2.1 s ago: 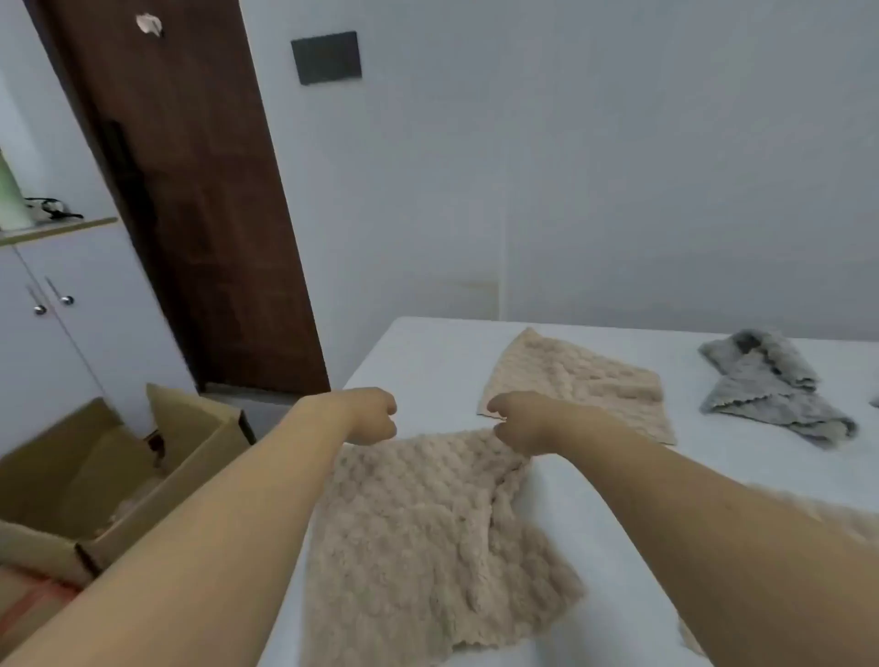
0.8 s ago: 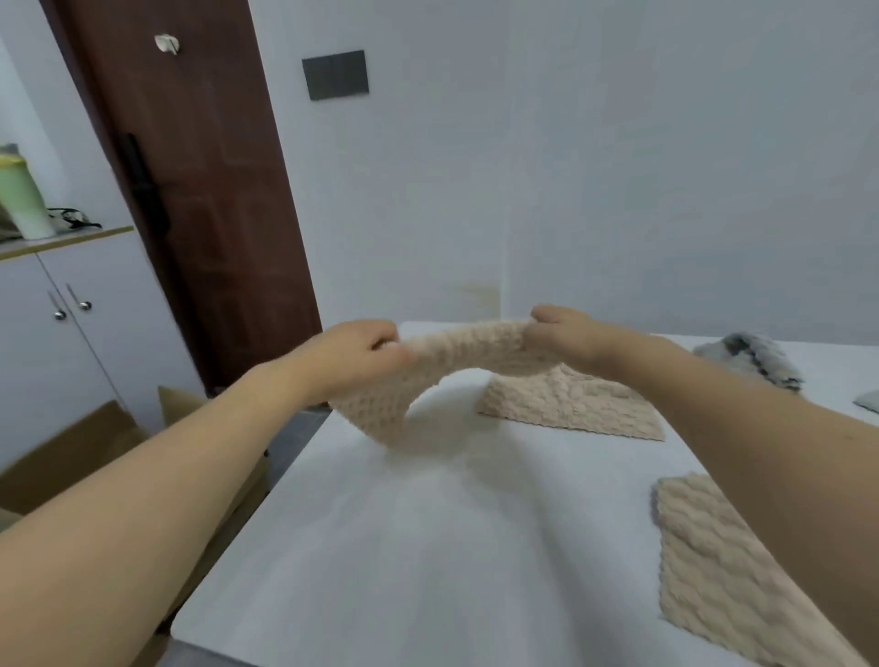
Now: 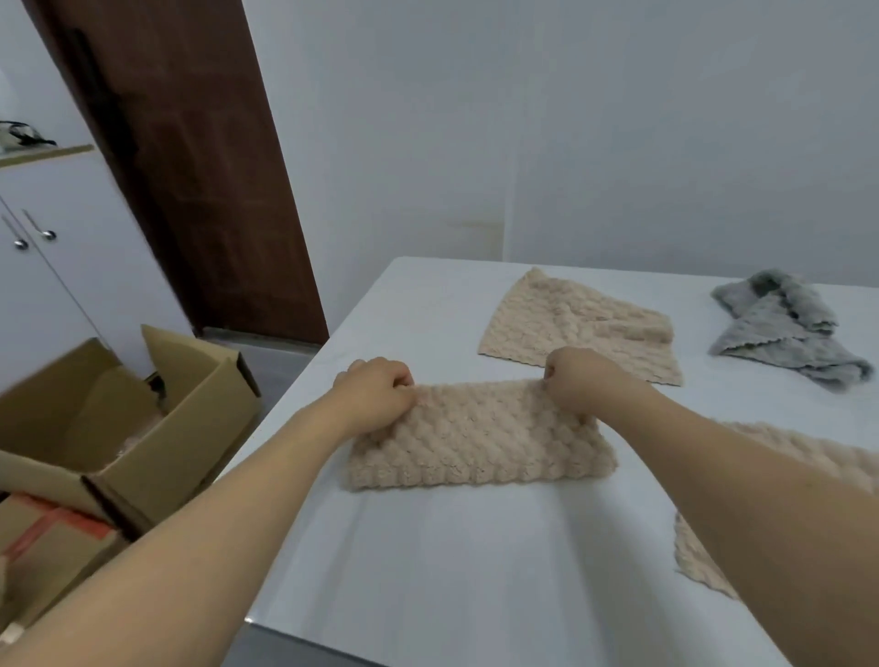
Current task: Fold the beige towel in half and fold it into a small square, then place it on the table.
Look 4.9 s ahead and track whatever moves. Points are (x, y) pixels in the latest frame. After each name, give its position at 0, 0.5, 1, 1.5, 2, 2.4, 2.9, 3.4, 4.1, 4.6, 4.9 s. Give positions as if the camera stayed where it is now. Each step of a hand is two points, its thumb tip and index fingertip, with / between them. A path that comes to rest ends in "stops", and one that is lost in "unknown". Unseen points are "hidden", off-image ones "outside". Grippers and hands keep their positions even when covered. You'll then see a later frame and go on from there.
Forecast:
beige textured towel: (478, 435) (466, 428) (473, 427) (473, 425) (500, 374) (528, 419) (502, 458) (500, 455) (496, 457) (480, 455) (487, 459)
left hand: (413, 388)/(407, 401) (402, 379)/(401, 382) (406, 389)/(403, 391) (404, 397)/(397, 396) (396, 347)/(389, 356) (397, 342)/(394, 356) (401, 413)/(407, 421) (437, 417)/(419, 410) (441, 442)/(430, 408) (399, 436)/(413, 422) (374, 460)/(417, 425)
right hand: (559, 380)/(554, 388) (548, 377)/(545, 378) (533, 369)/(533, 373) (519, 375)/(529, 370) (586, 317)/(596, 308) (618, 329)/(623, 312) (572, 369)/(560, 374) (564, 364)/(561, 355) (532, 418)/(534, 386) (483, 454)/(490, 411) (525, 428)/(522, 398)

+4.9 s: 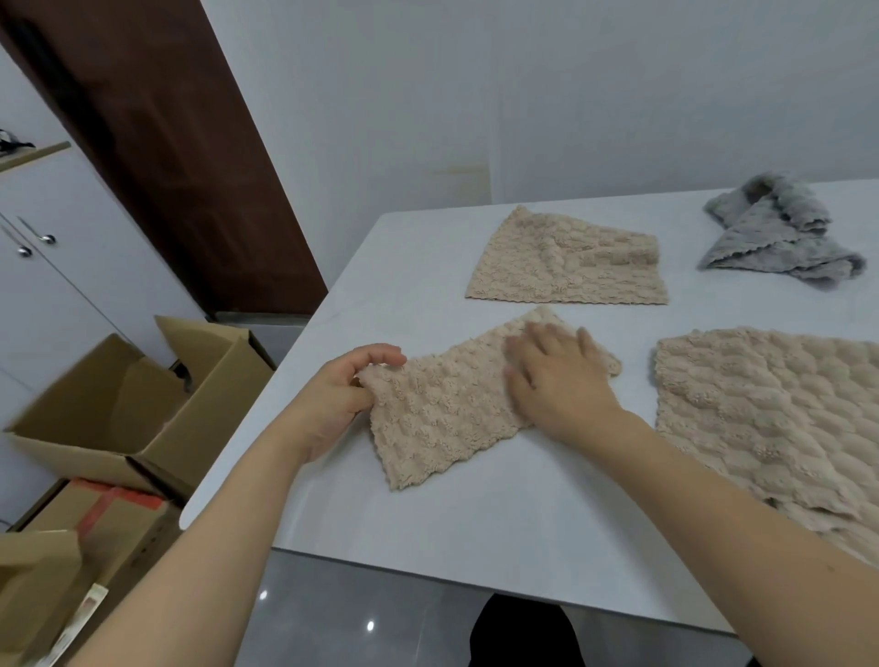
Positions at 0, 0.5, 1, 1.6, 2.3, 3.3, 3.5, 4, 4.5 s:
beige textured towel: (474, 393) (515, 371) (535, 362) (530, 366) (517, 365) stops
left hand: (368, 406)/(405, 369) (488, 300)/(473, 315) (548, 293)/(527, 309) (510, 326)/(501, 337) (469, 333)/(468, 334) (508, 404)/(507, 374) (504, 407)/(498, 374) (514, 370)/(499, 367) (538, 425)/(504, 371)
right hand: (510, 361)/(507, 334) (590, 316)/(575, 344) (571, 311)/(575, 340) (562, 316)/(572, 332) (540, 310)/(554, 321) (541, 313)/(560, 329) (541, 313)/(559, 329) (542, 312)/(562, 330) (543, 310)/(557, 313)

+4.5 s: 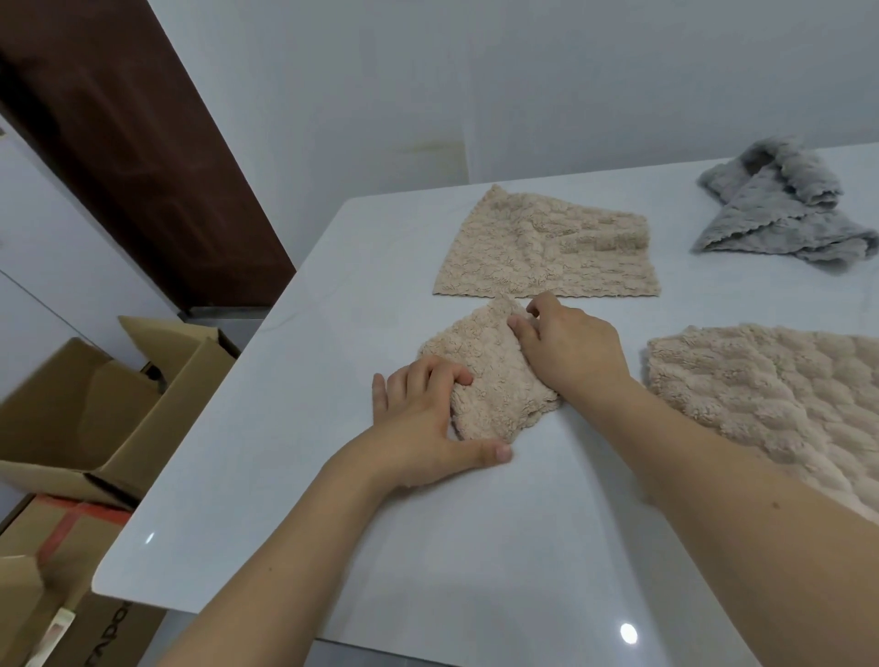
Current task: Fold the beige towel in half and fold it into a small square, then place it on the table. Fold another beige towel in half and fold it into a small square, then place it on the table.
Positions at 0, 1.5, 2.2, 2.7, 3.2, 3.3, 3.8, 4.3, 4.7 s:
beige textured towel: (490, 371) (310, 312) stops
beige textured towel: (547, 248) (547, 248) (547, 248) (552, 245) (547, 243) (540, 246) (520, 250) (496, 225) (498, 325)
left hand: (509, 451)/(473, 382) (254, 306)/(257, 321) (254, 311)/(250, 319) (458, 290)/(465, 266) (445, 274)/(447, 284) (438, 275)/(439, 287) (453, 276)/(445, 276) (397, 120)/(418, 154) (351, 205)/(348, 234)
right hand: (517, 309)/(534, 311) (321, 260)/(330, 268) (330, 255)/(336, 263) (525, 271)/(536, 267) (520, 288)/(521, 263) (533, 281)/(529, 262) (577, 275)/(567, 260) (649, 70)/(621, 67) (594, 132)/(557, 143)

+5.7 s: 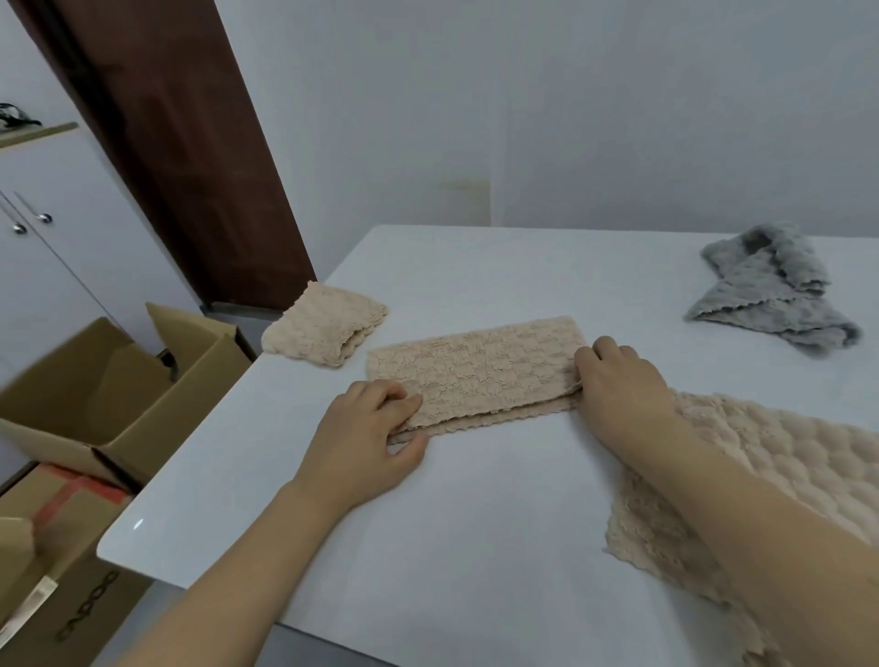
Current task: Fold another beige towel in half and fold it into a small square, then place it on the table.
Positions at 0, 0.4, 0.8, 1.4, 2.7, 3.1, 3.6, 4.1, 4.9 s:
beige textured towel: (478, 375) (478, 375) (485, 374) (483, 419) (515, 387) (511, 387) (509, 386) (507, 379) (511, 387)
left hand: (422, 436)/(418, 405) (421, 428)/(421, 419) (409, 416)/(417, 414) (395, 508)/(447, 471) (532, 350)/(527, 344) (530, 349)/(520, 341) (512, 335)/(503, 333) (482, 345)/(477, 334) (449, 360)/(449, 363)
right hand: (604, 383)/(590, 370) (615, 402)/(601, 390) (525, 422)/(520, 400) (533, 404)/(543, 424) (575, 347)/(575, 376) (540, 356)/(566, 368) (536, 337)/(552, 348) (523, 327)/(544, 348) (518, 332)/(558, 359)

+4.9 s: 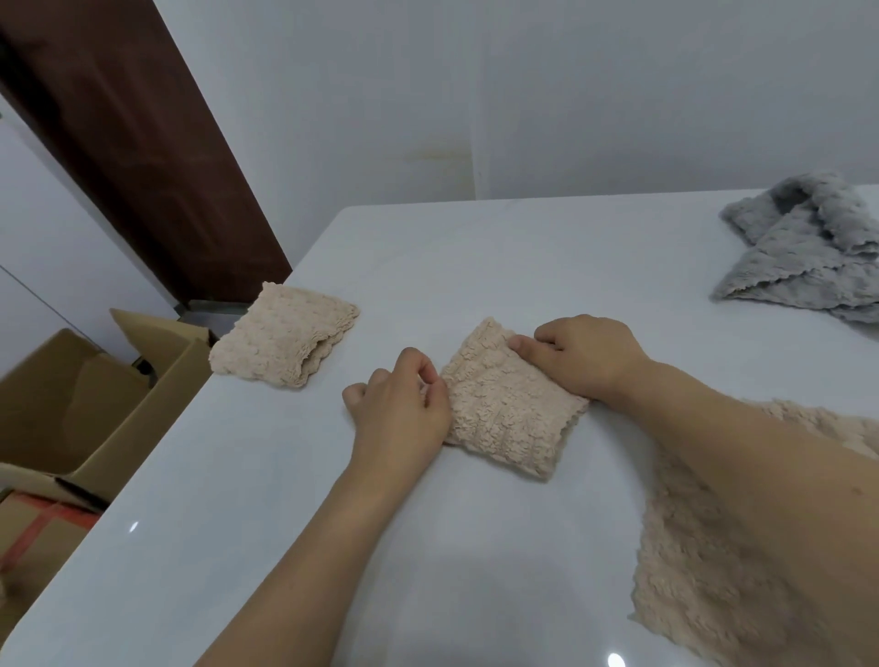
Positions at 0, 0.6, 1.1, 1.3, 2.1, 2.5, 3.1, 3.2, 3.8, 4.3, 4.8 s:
beige textured towel: (508, 400) (502, 386) (496, 381) (496, 379) (498, 381) (507, 394) (503, 399) (499, 401) (536, 307) (559, 190) (549, 217)
left hand: (430, 373)/(430, 377) (560, 439)/(530, 419) (521, 464)/(509, 430) (528, 466)/(509, 429) (523, 440)/(507, 402) (502, 416)/(508, 429) (471, 358)/(470, 362) (453, 341)/(442, 357) (480, 266)/(502, 270) (509, 181)/(510, 152) (505, 200)/(497, 192)
right hand: (513, 331)/(563, 360) (514, 332)/(566, 353) (517, 330)/(566, 354) (517, 330)/(566, 353) (519, 330)/(564, 358) (515, 330)/(564, 355) (510, 314)/(559, 360) (505, 333)/(566, 366) (559, 281)/(552, 292) (585, 169)/(582, 155) (579, 188)/(571, 175)

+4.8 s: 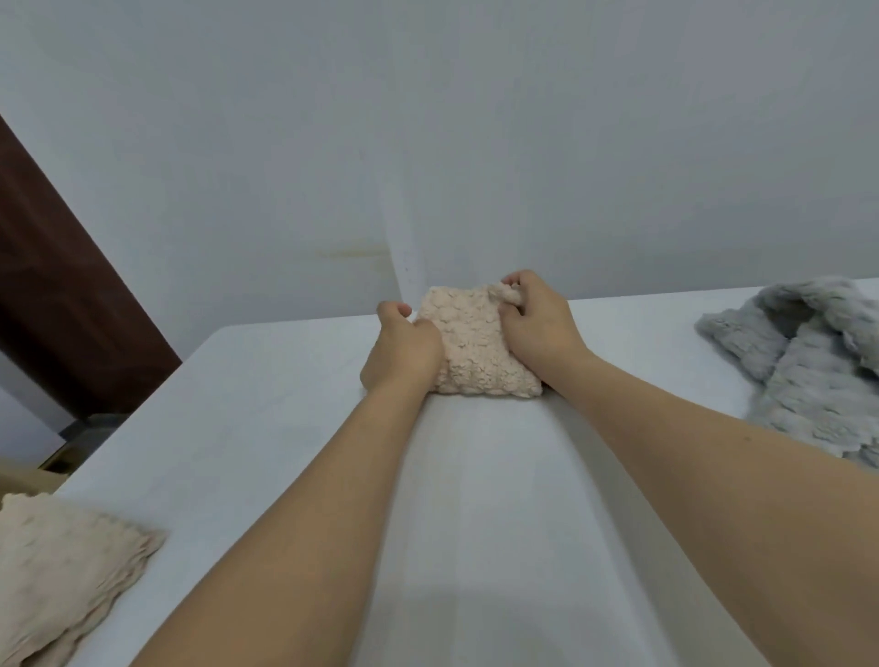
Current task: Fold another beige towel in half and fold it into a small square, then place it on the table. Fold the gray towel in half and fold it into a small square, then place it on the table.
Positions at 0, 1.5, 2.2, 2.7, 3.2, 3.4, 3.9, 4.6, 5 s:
gray textured towel: (813, 360) (777, 464) (506, 508) (430, 611) (297, 512) outside outside outside outside
left hand: (414, 322)/(406, 310) (692, 405)/(693, 431) (262, 479)/(194, 544) outside/(40, 447) unknown
right hand: (511, 303)/(500, 285) (785, 347)/(774, 327) outside/(858, 483) (687, 436)/(621, 405) (648, 303)/(572, 300) outside (516, 608)/(586, 660) (497, 507)/(476, 454) outside

